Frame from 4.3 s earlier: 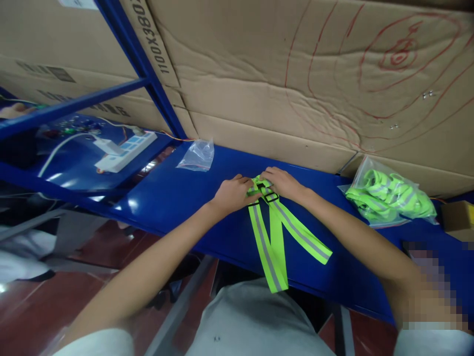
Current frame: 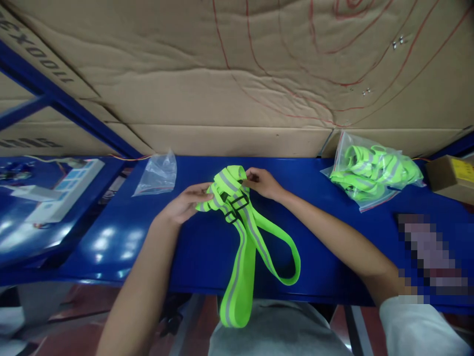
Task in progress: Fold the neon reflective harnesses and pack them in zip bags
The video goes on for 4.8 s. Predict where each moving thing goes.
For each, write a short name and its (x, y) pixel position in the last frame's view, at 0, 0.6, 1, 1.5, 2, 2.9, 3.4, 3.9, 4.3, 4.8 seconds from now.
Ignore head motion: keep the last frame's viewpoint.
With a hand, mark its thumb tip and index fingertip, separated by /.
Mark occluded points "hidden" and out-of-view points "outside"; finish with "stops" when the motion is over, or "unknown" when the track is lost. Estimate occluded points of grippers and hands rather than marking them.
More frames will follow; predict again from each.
neon green reflective harness: (239, 211) (238, 211) (238, 207) (238, 206) (241, 220) (237, 218) (236, 214) (233, 209) (230, 212) (230, 212)
left hand: (216, 197)/(224, 187) (216, 196)/(224, 187) (213, 193)/(220, 184) (207, 196)/(215, 193) (215, 197)/(224, 187) (226, 197)/(225, 185) (224, 197)/(226, 183) (225, 197)/(227, 185) (222, 205)/(227, 201) (221, 210)/(229, 207)
right hand: (238, 183)/(245, 183) (240, 195)/(237, 189) (246, 185)/(244, 186) (236, 182)/(232, 168) (234, 192)/(228, 178) (241, 195)/(232, 177) (243, 191)/(233, 176) (244, 195)/(232, 177) (246, 200)/(232, 190) (246, 198)/(238, 180)

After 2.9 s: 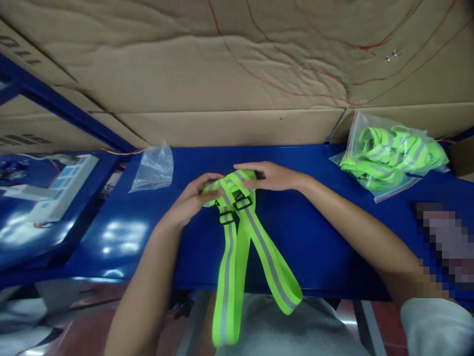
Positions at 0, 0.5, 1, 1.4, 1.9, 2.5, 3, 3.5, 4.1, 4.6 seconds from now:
neon green reflective harness: (239, 213) (238, 208) (235, 204) (232, 206) (232, 207) (229, 195) (228, 197) (224, 208) (227, 213) (228, 211)
left hand: (226, 191)/(225, 178) (225, 191)/(226, 175) (225, 190)/(227, 177) (223, 199)/(229, 194) (222, 205)/(230, 202) (223, 196)/(217, 188) (223, 202)/(218, 194) (235, 247)/(237, 223) (242, 254)/(244, 239) (231, 232)/(244, 225)
right hand: (242, 188)/(232, 169) (245, 183)/(233, 167) (246, 188)/(232, 168) (249, 193)/(233, 183) (249, 191)/(239, 172) (234, 203)/(235, 175) (240, 195)/(232, 181) (243, 202)/(227, 197) (250, 214)/(231, 219) (251, 230)/(233, 219)

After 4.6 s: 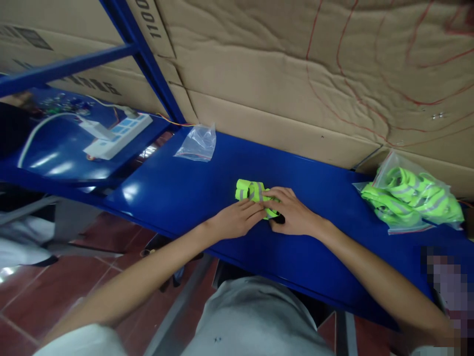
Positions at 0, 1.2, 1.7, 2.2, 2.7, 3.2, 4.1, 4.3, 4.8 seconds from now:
neon green reflective harness: (256, 198) (260, 198) (255, 200) (263, 207) (274, 205) (312, 196) (304, 198) (299, 197) (318, 187)
clear plastic zip bag: (197, 143) (197, 143) (197, 143) (197, 143) (202, 144) (265, 173) (264, 172) (266, 167) (289, 154)
left hand: (256, 215)/(267, 214) (283, 182)/(281, 175) (260, 153)/(268, 168) (256, 158)/(268, 170) (204, 159)/(203, 159) (294, 185)/(289, 186) (300, 206)/(304, 206) (299, 199)/(300, 198) (298, 185)/(284, 173)
right hand: (270, 221)/(258, 206) (263, 200)/(258, 189) (251, 198)/(262, 189) (257, 204)/(265, 196) (269, 201)/(280, 198) (311, 192)/(322, 193) (301, 201)/(311, 175) (297, 200)/(301, 181) (320, 185)/(328, 183)

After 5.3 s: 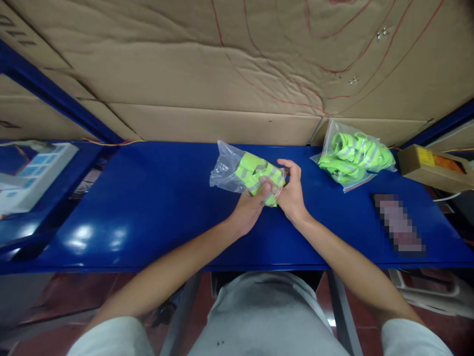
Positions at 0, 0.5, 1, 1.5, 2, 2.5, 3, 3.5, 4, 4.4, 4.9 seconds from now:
neon green reflective harness: (260, 178) (249, 175) (253, 180) (251, 179) (235, 157) (246, 170) (239, 165) (243, 168) (239, 163) stops
clear plastic zip bag: (245, 172) (239, 171) (251, 181) (251, 182) (232, 160) (244, 172) (238, 169) (244, 171) (237, 165) stops
left hand: (271, 183)/(273, 176) (254, 172)/(262, 172) (266, 183)/(271, 184) (267, 184)/(274, 185) (261, 182)/(261, 176) (270, 196)/(269, 184) (265, 186)/(263, 180) (264, 183)/(264, 188) (265, 188)/(263, 179) (267, 190)/(263, 185) (266, 185)/(264, 183)
right hand: (264, 176)/(277, 163) (259, 192)/(269, 160) (259, 182)/(270, 174) (266, 187)/(272, 181) (268, 176)/(270, 175) (272, 173)/(278, 175) (263, 182)/(265, 186) (265, 179)/(268, 187) (263, 182)/(264, 187) (263, 182)/(266, 185) (265, 179)/(268, 185)

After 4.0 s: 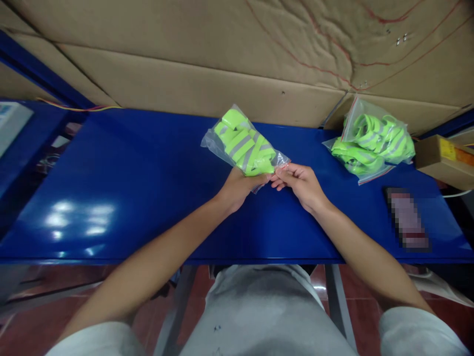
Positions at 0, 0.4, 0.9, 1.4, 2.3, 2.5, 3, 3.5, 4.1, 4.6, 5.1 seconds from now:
neon green reflective harness: (244, 143) (246, 144) (246, 144) (252, 149) (253, 185) (253, 195) (254, 195) (251, 207) stops
clear plastic zip bag: (244, 146) (246, 147) (247, 148) (253, 154) (251, 179) (253, 187) (255, 188) (251, 202) stops
left hand: (275, 176)/(271, 165) (277, 178)/(272, 172) (277, 173)/(273, 170) (281, 177)/(279, 178) (271, 172)/(247, 174) (271, 172)/(255, 178) (273, 183)/(267, 172) (271, 181)/(270, 180) (272, 176)/(267, 175) (274, 177)/(263, 170) (276, 186)/(271, 179)
right hand: (274, 169)/(273, 175) (274, 169)/(274, 172) (276, 165)/(278, 172) (285, 158)/(286, 164) (276, 178)/(276, 179) (279, 180)/(275, 185) (278, 178)/(277, 175) (278, 179)/(271, 166) (274, 181)/(274, 189) (273, 183)/(273, 190) (274, 185)/(275, 192)

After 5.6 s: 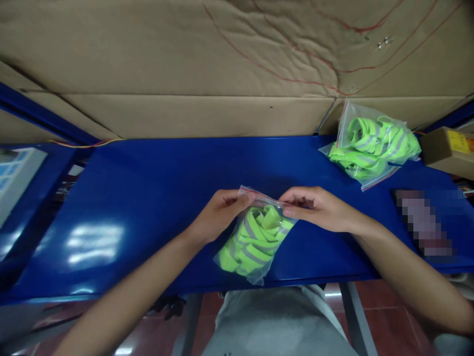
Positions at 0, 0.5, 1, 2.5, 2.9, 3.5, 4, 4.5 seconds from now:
neon green reflective harness: (254, 242) (256, 238) (260, 237) (273, 253) (276, 255) (272, 258) (273, 248) (262, 254)
clear plastic zip bag: (255, 236) (257, 233) (260, 232) (273, 248) (275, 251) (270, 254) (272, 246) (261, 250)
left hand: (256, 196)/(264, 200) (247, 193)/(262, 196) (260, 208)/(266, 201) (274, 223)/(280, 213) (276, 219)/(280, 215) (274, 219)/(274, 223) (264, 210)/(274, 211) (267, 215)/(261, 219)
right hand: (282, 213)/(278, 211) (291, 208)/(296, 214) (289, 206)/(290, 211) (285, 218)/(283, 219) (283, 220)/(282, 221) (279, 222)/(277, 223) (285, 210)/(283, 215) (279, 217)/(278, 219)

